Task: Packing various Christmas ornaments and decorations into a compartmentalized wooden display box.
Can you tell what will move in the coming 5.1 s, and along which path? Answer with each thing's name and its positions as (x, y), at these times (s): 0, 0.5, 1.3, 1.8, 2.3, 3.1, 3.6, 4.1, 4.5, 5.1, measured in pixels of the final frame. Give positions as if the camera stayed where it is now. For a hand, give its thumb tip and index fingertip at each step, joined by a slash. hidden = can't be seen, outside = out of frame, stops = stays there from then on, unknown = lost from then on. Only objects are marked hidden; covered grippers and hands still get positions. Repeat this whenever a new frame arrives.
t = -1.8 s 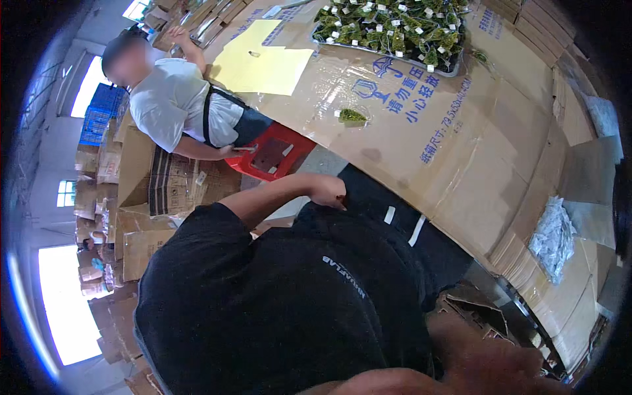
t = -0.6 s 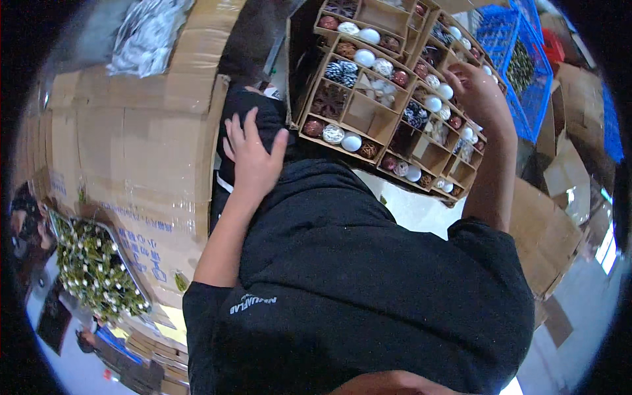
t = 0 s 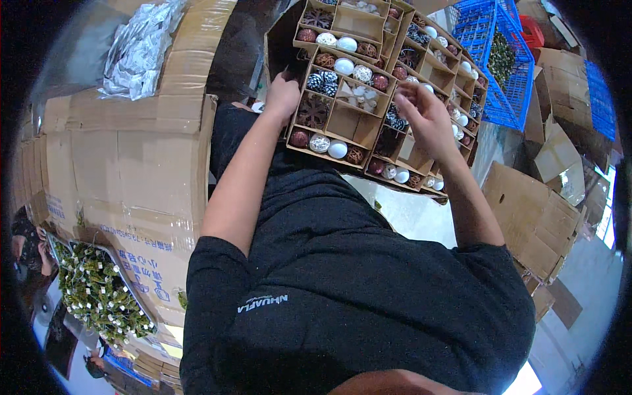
stack of compartment boxes with ornaments: (342, 106) (342, 106) (335, 109) (353, 111) (350, 106) (350, 103) (349, 97) (319, 91) (285, 93) (126, 265)
left hand: (297, 76)/(295, 70) (296, 87)/(296, 92) (284, 100)/(284, 102) (300, 99)/(297, 98) (301, 84)/(301, 87) (289, 72)/(283, 78) (285, 71)/(277, 82) (255, 65)/(249, 78) (204, 74)/(219, 83) (138, 214)/(151, 195)
right hand: (397, 97)/(399, 88) (368, 90)/(380, 65) (366, 91)/(367, 70) (379, 93)/(385, 77) (390, 88)/(394, 68) (400, 81)/(403, 62) (401, 79)/(406, 60) (397, 67)/(403, 44) (352, 34)/outside (60, 219)/(61, 197)

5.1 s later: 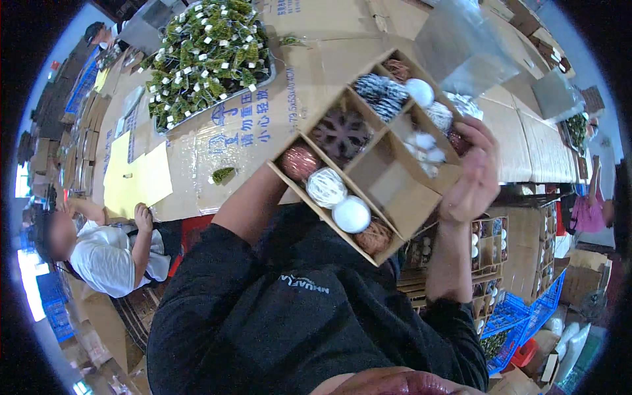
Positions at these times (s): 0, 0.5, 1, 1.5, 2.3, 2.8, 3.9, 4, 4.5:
stack of compartment boxes with ornaments: (373, 153) (293, 105) (279, 108) (318, 106) (326, 110) (314, 115) (333, 112) stops
left hand: (339, 132)/(355, 145) (255, 78)/(277, 84) (205, 93)/(230, 83) (231, 141)/(245, 134) (173, 116)/(161, 110) (140, 91)/(144, 93) (224, 163)/(212, 173) (230, 162)/(213, 175) (217, 164)/(206, 174)
right hand: (477, 147)/(464, 128) (336, 126)/(349, 96) (366, 123)/(365, 110) (378, 108)/(366, 105) (379, 151)/(380, 147) (368, 155)/(371, 148) (374, 160)/(383, 147) (372, 158)/(380, 144) (368, 162)/(379, 149)

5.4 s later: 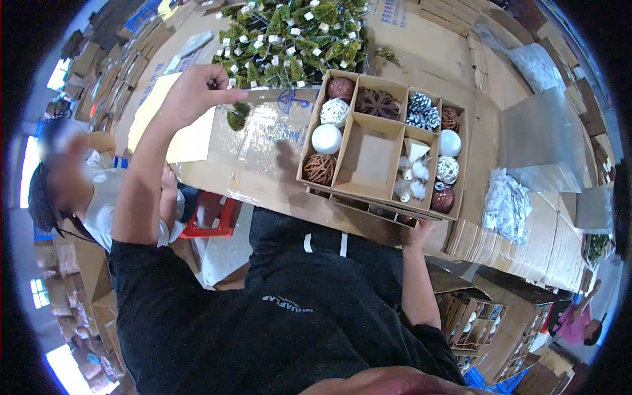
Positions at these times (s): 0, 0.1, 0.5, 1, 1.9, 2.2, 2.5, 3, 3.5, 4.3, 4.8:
stack of compartment boxes with ornaments: (381, 146) (381, 148) (378, 147) (372, 145) (371, 141) (369, 139) (359, 135) (368, 140) (369, 139) (383, 136) (389, 133)
single mini green tree ornament: (236, 119) (247, 108) (224, 107) (234, 101) hidden hidden hidden hidden hidden hidden (288, 149)
pair of mini green tree ornaments: (240, 109) (249, 96) (231, 97) (228, 98) (232, 70) (254, 39) (235, 56) (239, 47) (244, 17) (247, 57) (286, 133)
left hand: (243, 95)/(216, 97) (241, 83)/(215, 86) (235, 60)/(210, 65) (217, 54)/(216, 61) (276, 43)/(268, 51) outside (238, 40)/(227, 41) (212, 8)/(212, 11) outside (227, 39)/(245, 14) (275, 101)/(289, 88)
right hand: (407, 212)/(419, 206) (408, 212)/(420, 204) (407, 212)/(417, 207) (406, 209)/(417, 196) (405, 209)/(412, 195) (403, 204)/(409, 193) (405, 200)/(409, 192) (406, 200)/(411, 192) (407, 201)/(412, 195) (416, 199)/(421, 189) (419, 199)/(425, 187)

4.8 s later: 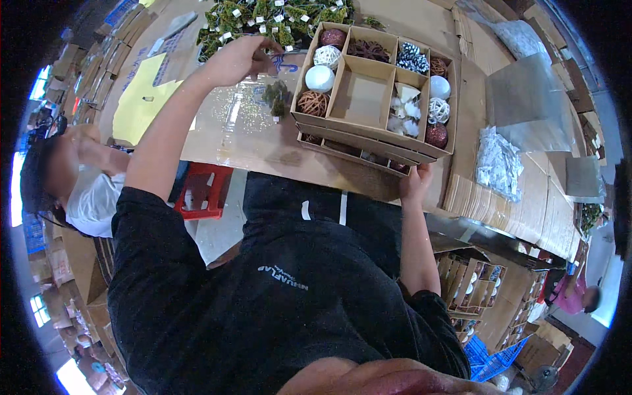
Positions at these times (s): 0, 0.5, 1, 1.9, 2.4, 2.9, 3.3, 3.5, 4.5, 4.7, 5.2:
single mini green tree ornament: (278, 109) (291, 105) stops
pair of mini green tree ornaments: (275, 94) (243, 44) (329, 60) (398, 93) (362, 1) (314, 11) (344, 29) (351, 6) (369, 96) (366, 98) (358, 102)
left hand: (264, 63)/(277, 51) outside (334, 7)/outside (409, 115)/(430, 96) (377, 39)/(412, 8) outside/(337, 3) (370, 20)/(361, 3) (368, 19)/outside (374, 152)/(387, 101) (380, 156)/(380, 101) (287, 93)/(277, 95)
right hand: (410, 159)/(415, 148) (517, 145)/(510, 134) (347, 38)/(358, 15) outside/(407, 9) unknown

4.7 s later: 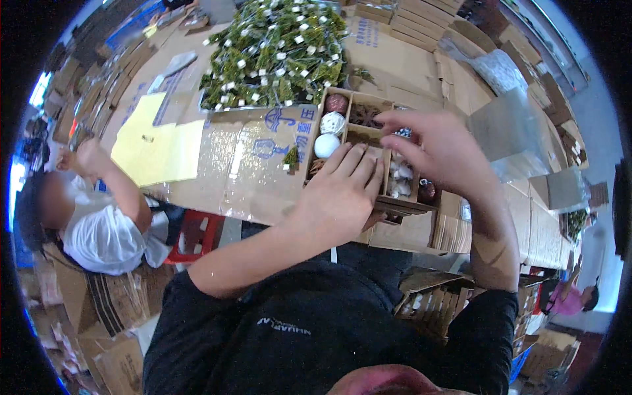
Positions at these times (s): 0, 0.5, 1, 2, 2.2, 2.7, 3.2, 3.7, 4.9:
stack of compartment boxes with ornaments: (375, 155) (375, 155) (375, 153) (375, 157) (365, 155) (383, 149) (391, 160) stops
pair of mini green tree ornaments: hidden hidden hidden hidden hidden (217, 28) outside outside (212, 25)
left hand: (379, 209)/(379, 160) (286, 144)/(276, 145) (298, 126)/(291, 132) outside outside outside outside outside outside
right hand: (396, 138)/(391, 123) (446, 182)/(443, 178) (408, 199)/(416, 192) (412, 201)/(411, 192) (409, 201)/(406, 192) (408, 189)/(408, 191) (409, 192)/(408, 193) (449, 184)/(442, 184) (441, 92)/(430, 101)

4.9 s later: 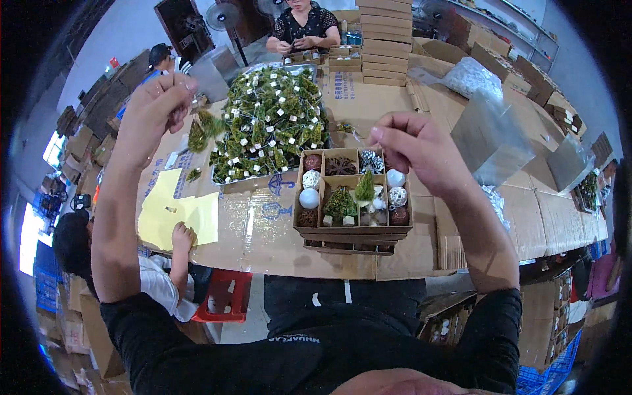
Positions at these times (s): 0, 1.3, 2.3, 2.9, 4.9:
pair of mini green tree ornaments: (204, 128) (315, 177) (350, 180) (343, 185) (367, 225)
left hand: (191, 83)/(195, 90) (315, 148)/(313, 114) (356, 178)/(361, 146) (362, 192)/(363, 188) (359, 235)/(398, 155)
right hand: (373, 131)/(370, 142) (314, 131)/(316, 133) (351, 121)/(338, 126) (367, 120)/(360, 126) (374, 228)/(370, 209)

